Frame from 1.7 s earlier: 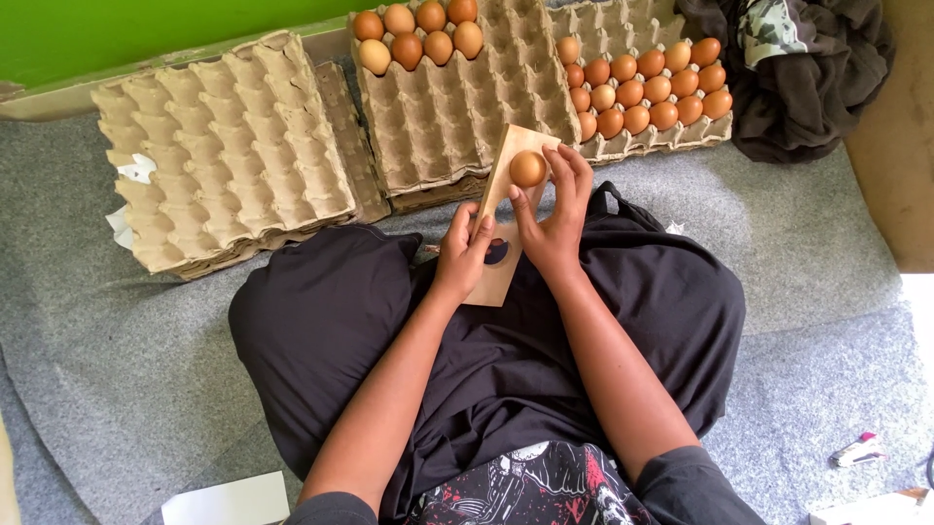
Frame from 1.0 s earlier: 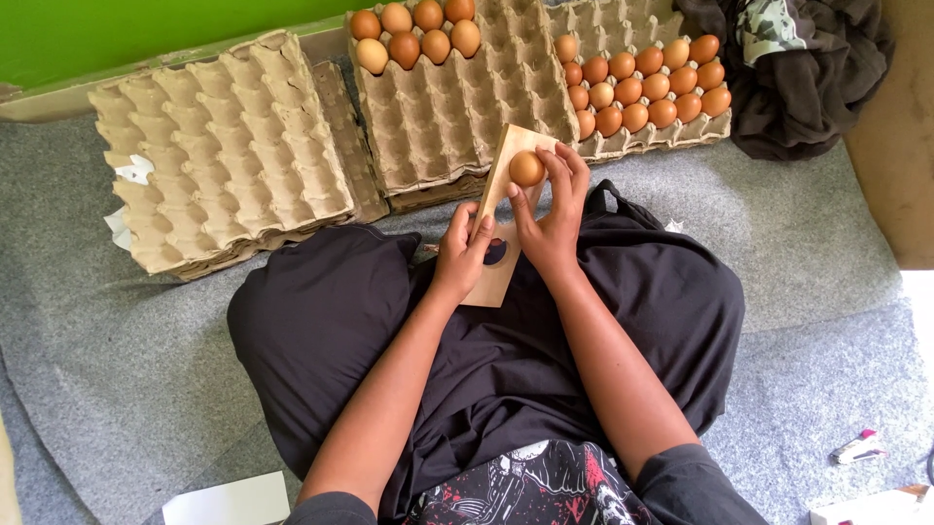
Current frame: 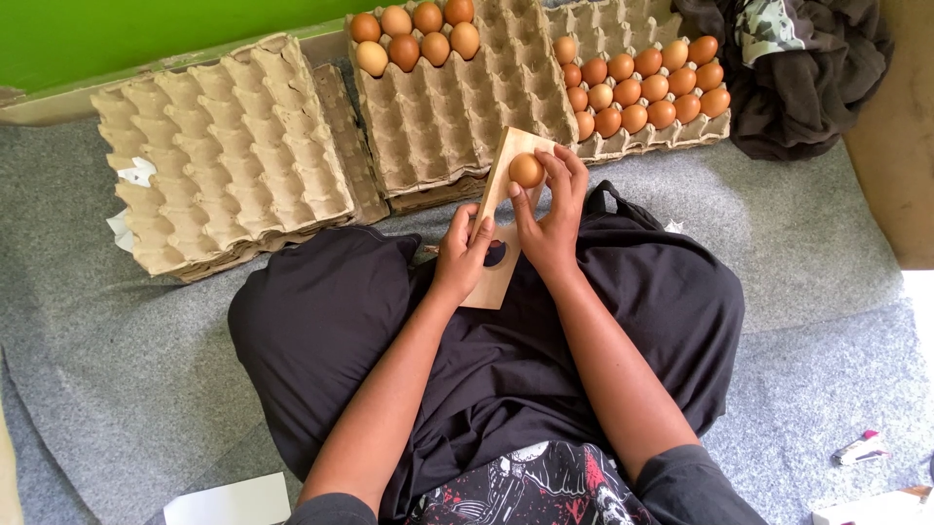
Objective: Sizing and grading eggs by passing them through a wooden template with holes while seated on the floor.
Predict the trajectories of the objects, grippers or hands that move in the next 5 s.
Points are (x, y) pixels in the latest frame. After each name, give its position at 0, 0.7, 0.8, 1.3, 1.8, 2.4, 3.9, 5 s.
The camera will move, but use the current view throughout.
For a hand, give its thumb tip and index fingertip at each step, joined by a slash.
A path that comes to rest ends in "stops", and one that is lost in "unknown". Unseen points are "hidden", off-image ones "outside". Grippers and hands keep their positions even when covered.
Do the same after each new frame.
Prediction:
wooden template with three holes: (506, 217) (491, 210) (487, 210) (483, 206) (481, 205) (486, 205) (448, 185) (467, 206)
brown egg: (525, 171) (511, 180) (506, 183) (486, 196) (482, 198) (489, 197) (462, 220) (521, 188)
left hand: (488, 220)/(488, 214) (470, 211)/(472, 206) (466, 211)/(470, 207) (462, 208)/(464, 199) (459, 208)/(462, 199) (466, 208)/(468, 197) (424, 199)/(426, 186) (434, 194)/(460, 202)
right hand: (513, 183)/(538, 151) (502, 193)/(522, 163) (498, 197)/(516, 168) (479, 209)/(493, 179) (474, 210)/(492, 173) (477, 210)/(491, 176) (454, 235)/(461, 203) (545, 179)/(512, 169)

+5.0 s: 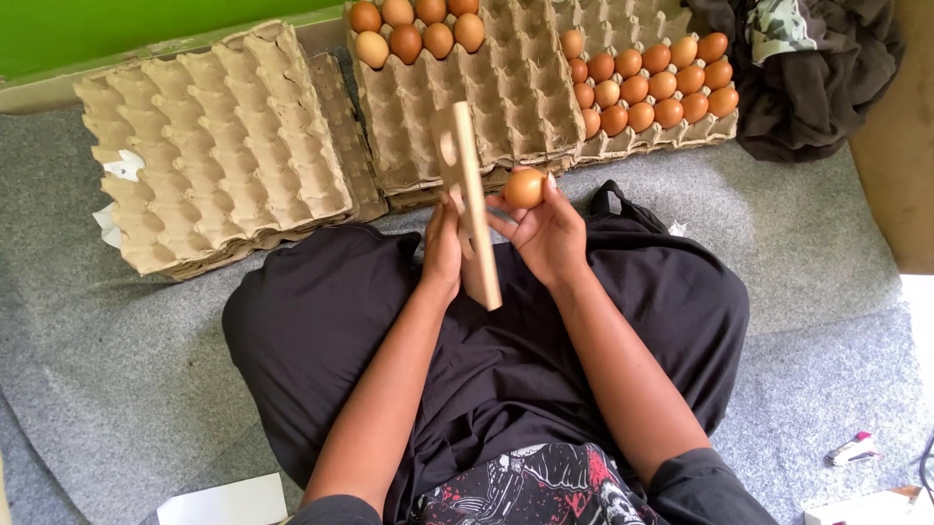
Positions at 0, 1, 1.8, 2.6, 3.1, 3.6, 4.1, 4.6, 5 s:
wooden template with three holes: (468, 204) (439, 180) (441, 177) (472, 196) (477, 194) (489, 200) (508, 203) (502, 201) (510, 200)
brown egg: (525, 188) (475, 199) (471, 202) (481, 189) (479, 188) (500, 174) (518, 151) (508, 151) (523, 144)
left hand: (436, 192)/(462, 201) (400, 181)/(442, 162) (399, 179)/(442, 159) (446, 180)/(468, 175) (453, 179)/(469, 173) (469, 175)/(493, 181) (501, 192)/(512, 189) (495, 191)/(501, 186) (521, 207)/(518, 194)
right hand: (551, 180)/(517, 168) (465, 218)/(475, 182) (460, 221)/(469, 182) (470, 206)/(483, 169) (466, 206)/(481, 166) (484, 191)/(505, 156) (499, 170)/(530, 133) (499, 171)/(539, 129) (512, 162)/(538, 130)

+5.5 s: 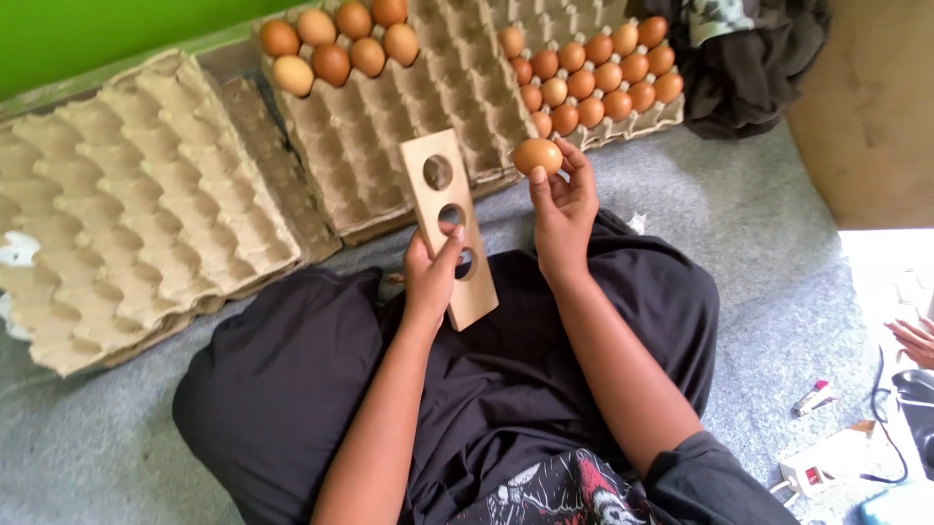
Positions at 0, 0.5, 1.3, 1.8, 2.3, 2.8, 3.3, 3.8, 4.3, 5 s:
wooden template with three holes: (451, 227) (444, 230) (442, 222) (443, 225) (443, 224) (445, 232) (443, 249) (448, 245) (457, 241) (462, 240)
brown egg: (537, 157) (575, 49) (534, 41) stops
light brown egg: (401, 44) (401, 44) (401, 44) (401, 44) (402, 43) (525, 167) (497, 182) (504, 172) (484, 179) (462, 185)
left hand: (460, 230)/(453, 229) (447, 216)/(444, 224) (438, 207)/(443, 215) (439, 209)/(447, 217) (434, 208)/(443, 212) (415, 209)/(440, 229) (408, 225)/(436, 244) (413, 225)/(440, 244) (428, 222)/(445, 234) (435, 220)/(454, 230)
right hand: (537, 168)/(560, 140) (571, 56)/(595, 28) (535, 54)/(541, 34) (419, 58)/(401, 16) (401, 72)/(395, 20) (540, 171)/(532, 148) (514, 174)/(503, 157) (503, 183)/(503, 144) (475, 200)/(490, 155) (459, 197)/(463, 171)

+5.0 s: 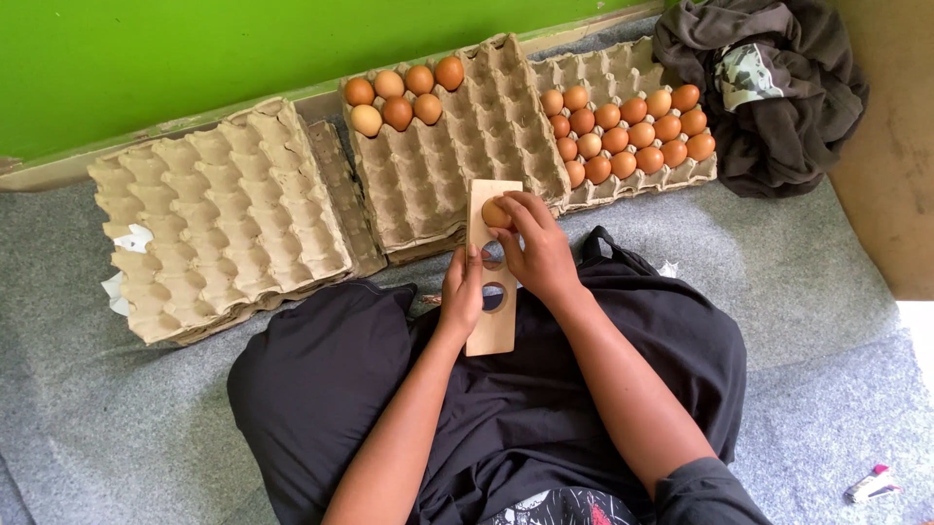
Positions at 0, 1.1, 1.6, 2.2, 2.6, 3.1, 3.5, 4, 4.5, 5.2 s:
light brown egg: (496, 213) (475, 207) (468, 208) (477, 205) (480, 204) (482, 202) (485, 198) (483, 193) (484, 196) (492, 202)
left hand: (470, 244)/(487, 257) (456, 242)/(475, 255) (450, 242)/(470, 254) (455, 233)/(476, 243) (456, 229)/(477, 240) (463, 235)/(481, 252) (466, 233)/(481, 250) (465, 228)/(481, 244) (468, 229)/(482, 245) (471, 237)/(484, 249)
right hand: (493, 224)/(497, 200) (484, 229)/(489, 193) (471, 244)/(472, 206) (473, 243)/(473, 204) (471, 244)/(471, 203) (472, 244)/(472, 200) (473, 239)/(475, 195) (470, 234)/(472, 190) (467, 235)/(469, 192) (486, 228)/(476, 205)

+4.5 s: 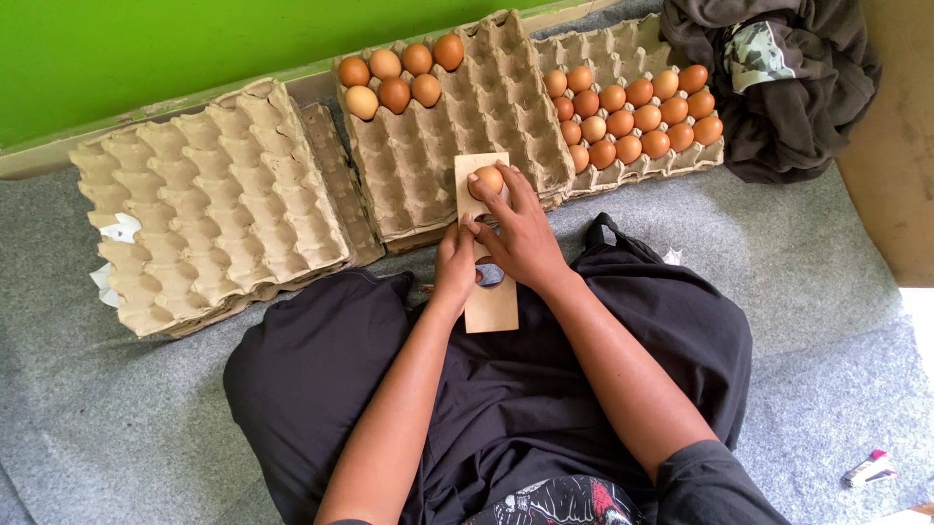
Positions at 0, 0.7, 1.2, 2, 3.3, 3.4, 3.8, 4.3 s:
wooden template with three holes: (487, 241) (491, 246) (481, 239) (470, 234) (472, 221) (474, 216) (474, 208) (476, 208)
light brown egg: (486, 182) (494, 189) (496, 200) (471, 224) (472, 212) (473, 206) (472, 196) (477, 194)
left hand: (468, 217)/(483, 233) (472, 225)/(485, 237) (449, 220)/(467, 216) (445, 222)/(459, 219) (453, 218)/(461, 206) (458, 219)/(459, 205) (471, 229)/(454, 204) (466, 225)/(450, 200)
right hand: (468, 223)/(470, 178) (487, 215)/(477, 192) (492, 218)/(484, 201) (469, 240)/(468, 212) (497, 227)/(497, 199) (498, 224)/(498, 197) (495, 217)/(499, 189) (482, 222)/(492, 176)

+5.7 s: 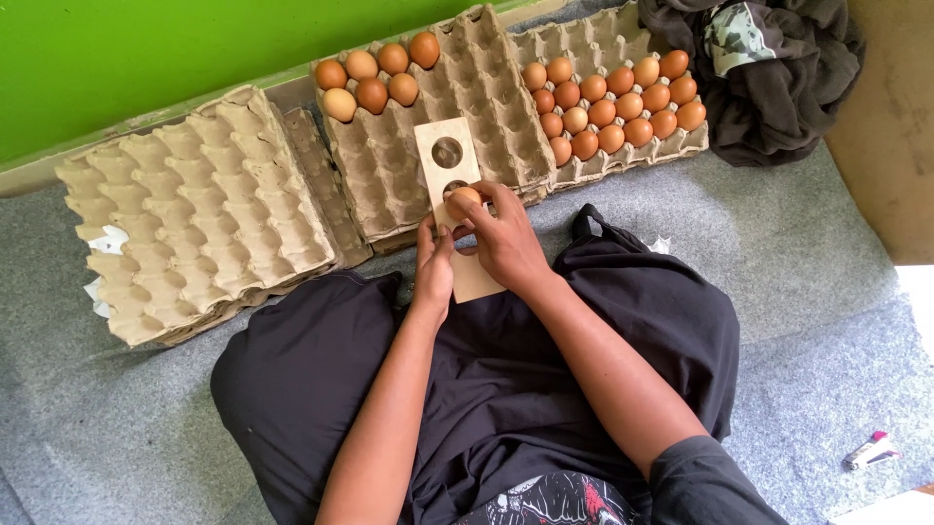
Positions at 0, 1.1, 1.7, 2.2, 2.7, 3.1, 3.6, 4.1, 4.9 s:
wooden template with three holes: (460, 207) (433, 196) (436, 199) (460, 211) (463, 213) (465, 215) (474, 218) (483, 222) (482, 221)
light brown egg: (464, 201) (448, 226) (451, 228) (463, 206) (464, 205) (467, 206) (484, 188) (496, 178) (490, 170)
left hand: (442, 223)/(446, 208) (413, 218)/(411, 198) (416, 221)/(416, 204) (442, 225)/(444, 216) (445, 227)/(447, 218) (450, 228)/(448, 219) (460, 231)/(459, 220) stops
right hand: (463, 216)/(453, 200) (447, 240)/(445, 213) (443, 245)/(446, 210) (460, 221)/(463, 191) (459, 219)/(463, 185) (461, 220)/(465, 190) (475, 202)/(486, 170) (488, 190)/(502, 159) (480, 191)/(505, 154)

